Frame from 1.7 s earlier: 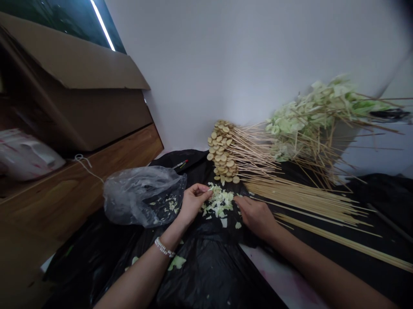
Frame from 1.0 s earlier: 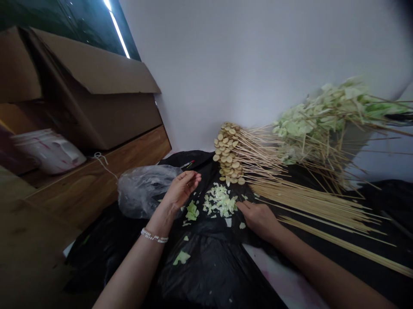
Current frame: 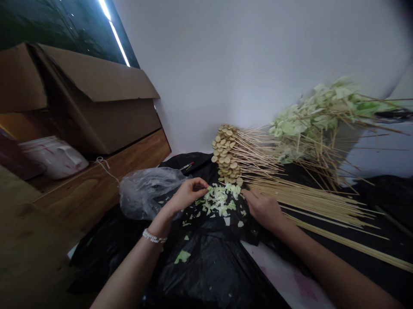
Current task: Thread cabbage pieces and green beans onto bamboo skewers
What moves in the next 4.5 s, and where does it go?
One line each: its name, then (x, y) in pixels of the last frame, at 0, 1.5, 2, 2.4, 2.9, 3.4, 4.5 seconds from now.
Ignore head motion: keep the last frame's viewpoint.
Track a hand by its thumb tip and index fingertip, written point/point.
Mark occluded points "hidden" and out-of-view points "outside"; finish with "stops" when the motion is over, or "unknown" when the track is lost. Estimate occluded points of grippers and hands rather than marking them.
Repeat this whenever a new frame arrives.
green cabbage piece: (208, 189) (212, 184) (215, 185) (218, 187) (223, 191) hidden hidden
left hand: (210, 191)/(210, 190) (213, 185)/(212, 184) (216, 187)/(215, 185) (217, 188)/(217, 185) (222, 192)/(221, 189) (227, 213)/(225, 208) (228, 207)/(238, 205)
right hand: (249, 199)/(242, 195) (246, 203)/(239, 200) (245, 204)/(239, 201) (246, 205)/(240, 204) (244, 205)/(238, 204) (248, 196)/(244, 194) (247, 197)/(243, 195)

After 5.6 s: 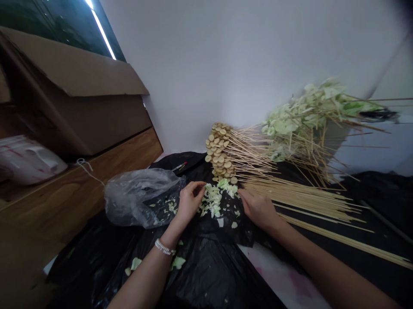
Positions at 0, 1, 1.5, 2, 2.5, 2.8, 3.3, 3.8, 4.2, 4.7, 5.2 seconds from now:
pale cabbage piece: hidden (217, 198) (205, 184) (206, 183) (208, 183) (208, 183) (209, 184) (211, 185) (213, 185) (216, 187) hidden
left hand: (206, 189)/(208, 185) (217, 201)/(218, 197) (206, 186)/(205, 183) (205, 185)/(204, 182) (208, 186)/(206, 184) (208, 186)/(206, 184) (208, 187)/(207, 185) (210, 189)/(208, 188) (211, 189)/(209, 188) (214, 190)/(211, 189) (203, 182)/(204, 183)
right hand: (243, 197)/(238, 195) (242, 198)/(238, 197) (241, 199)/(235, 197) (238, 204)/(233, 201) (240, 203)/(233, 201) (238, 203)/(233, 202) (238, 204)/(233, 202) (238, 203)/(233, 203) (239, 204)/(232, 203) stops

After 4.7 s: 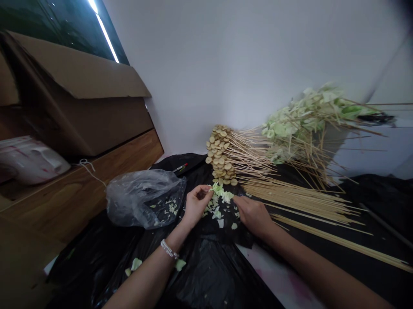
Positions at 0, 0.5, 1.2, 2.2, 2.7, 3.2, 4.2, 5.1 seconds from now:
bamboo skewer with cabbage: (232, 197) (231, 197) (231, 199) (234, 193) (327, 95) hidden hidden hidden
black smartphone: hidden hidden hidden hidden hidden hidden (404, 230) (307, 195)
left hand: (214, 191)/(211, 190) (203, 183)/(204, 184) (210, 190)/(210, 192) (198, 183)/(198, 185) (205, 186)/(205, 191) (204, 186)/(204, 193) (198, 173)/(198, 177) (292, 231)/(283, 208)
right hand: (240, 205)/(233, 202) (237, 203)/(232, 201) (240, 205)/(233, 204) (256, 202)/(253, 205) (345, 117)/(335, 122) unknown

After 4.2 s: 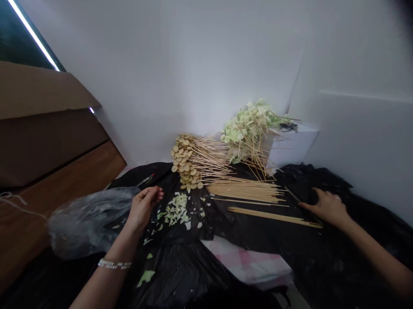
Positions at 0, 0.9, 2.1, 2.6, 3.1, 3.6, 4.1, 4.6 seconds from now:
black smartphone: (306, 201) (240, 194) (207, 214) stops
left hand: (160, 188)/(161, 191) (229, 223)/(229, 205) (191, 199)/(211, 198) (191, 199)/(210, 198) (190, 199)/(208, 198) stops
right hand: (301, 200)/(312, 189) (245, 202)/(253, 180) (209, 234)/(209, 197) (207, 198)/(203, 193) (204, 218)/(206, 200) (212, 212)/(207, 201) (210, 220)/(207, 199) (212, 210)/(212, 194)

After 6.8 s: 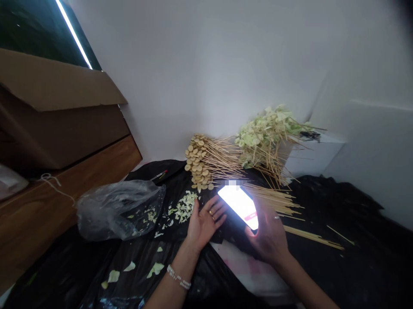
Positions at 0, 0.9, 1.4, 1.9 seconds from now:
black smartphone: (239, 206) (321, 205) hidden hidden
left hand: (199, 199)/(217, 198) (204, 200)/(217, 198) (221, 240)/(227, 239) (186, 296)/(196, 288)
right hand: (251, 223)/(254, 198) (320, 217)/(339, 200) unknown

